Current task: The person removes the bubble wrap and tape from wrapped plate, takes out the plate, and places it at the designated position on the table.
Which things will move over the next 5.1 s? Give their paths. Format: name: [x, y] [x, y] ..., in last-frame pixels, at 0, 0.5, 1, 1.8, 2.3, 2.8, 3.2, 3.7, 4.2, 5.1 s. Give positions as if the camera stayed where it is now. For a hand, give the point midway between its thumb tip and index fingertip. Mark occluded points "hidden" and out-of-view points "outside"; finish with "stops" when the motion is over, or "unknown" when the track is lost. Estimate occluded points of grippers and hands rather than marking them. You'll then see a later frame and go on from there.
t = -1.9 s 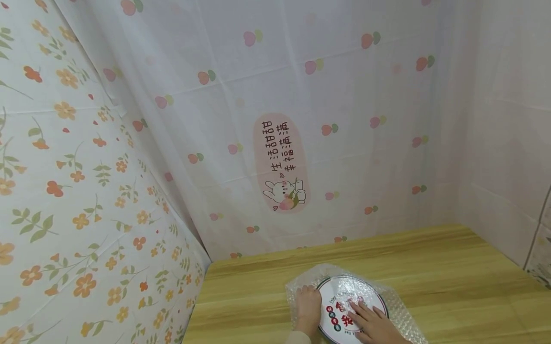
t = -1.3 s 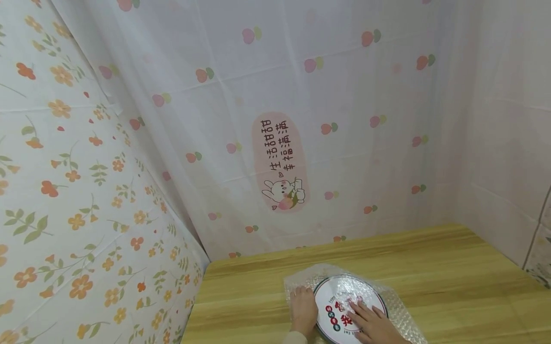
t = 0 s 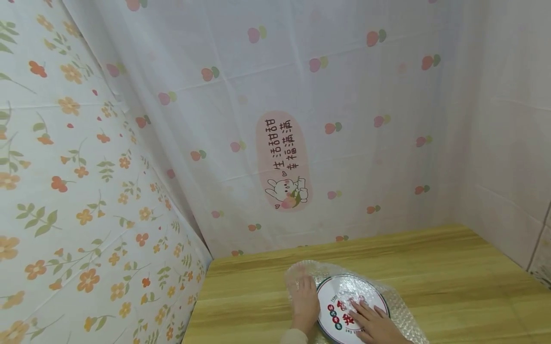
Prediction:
left hand: [315, 286] [323, 292] [333, 299] [346, 310] [347, 315] stops

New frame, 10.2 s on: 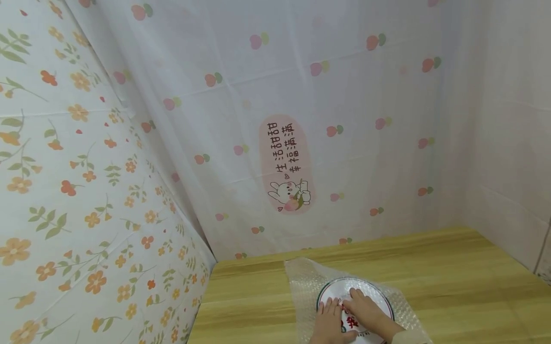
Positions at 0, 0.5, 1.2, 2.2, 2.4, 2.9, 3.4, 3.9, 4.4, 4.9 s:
right hand: [351, 312] [354, 308] [358, 303] [360, 301] [362, 299] [363, 297] [363, 297] [365, 293] [368, 289] [372, 285]

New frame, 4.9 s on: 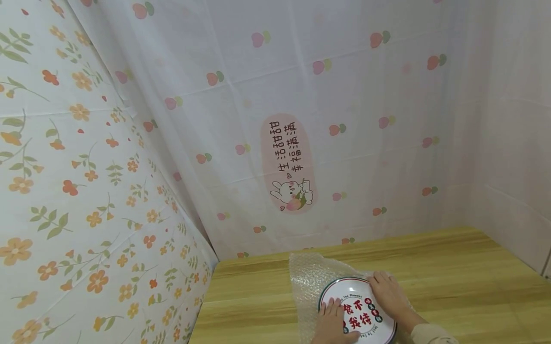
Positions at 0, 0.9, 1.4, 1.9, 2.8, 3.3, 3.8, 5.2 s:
left hand: [355, 320] [355, 320] [355, 320] [354, 319] [352, 315] [347, 316] [340, 315] [336, 318]
right hand: [374, 286] [375, 287] [377, 292] [380, 296] [383, 301] stops

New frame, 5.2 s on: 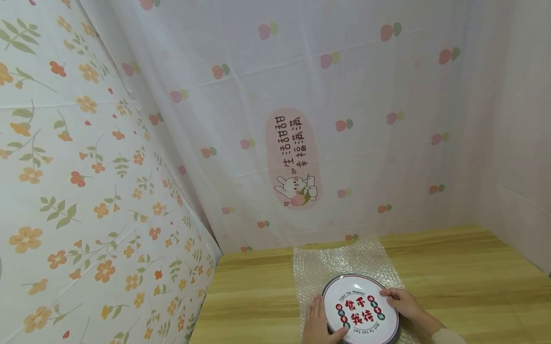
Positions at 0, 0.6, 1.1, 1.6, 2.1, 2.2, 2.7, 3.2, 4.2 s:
white plate with red Chinese characters: [361, 310] [364, 310] [368, 304] [374, 302] [382, 298] [384, 298] [390, 295] [397, 292] [407, 286]
right hand: [388, 299] [392, 297] [398, 293] [405, 291] [414, 288] [416, 288] [423, 287] [433, 286] [446, 282]

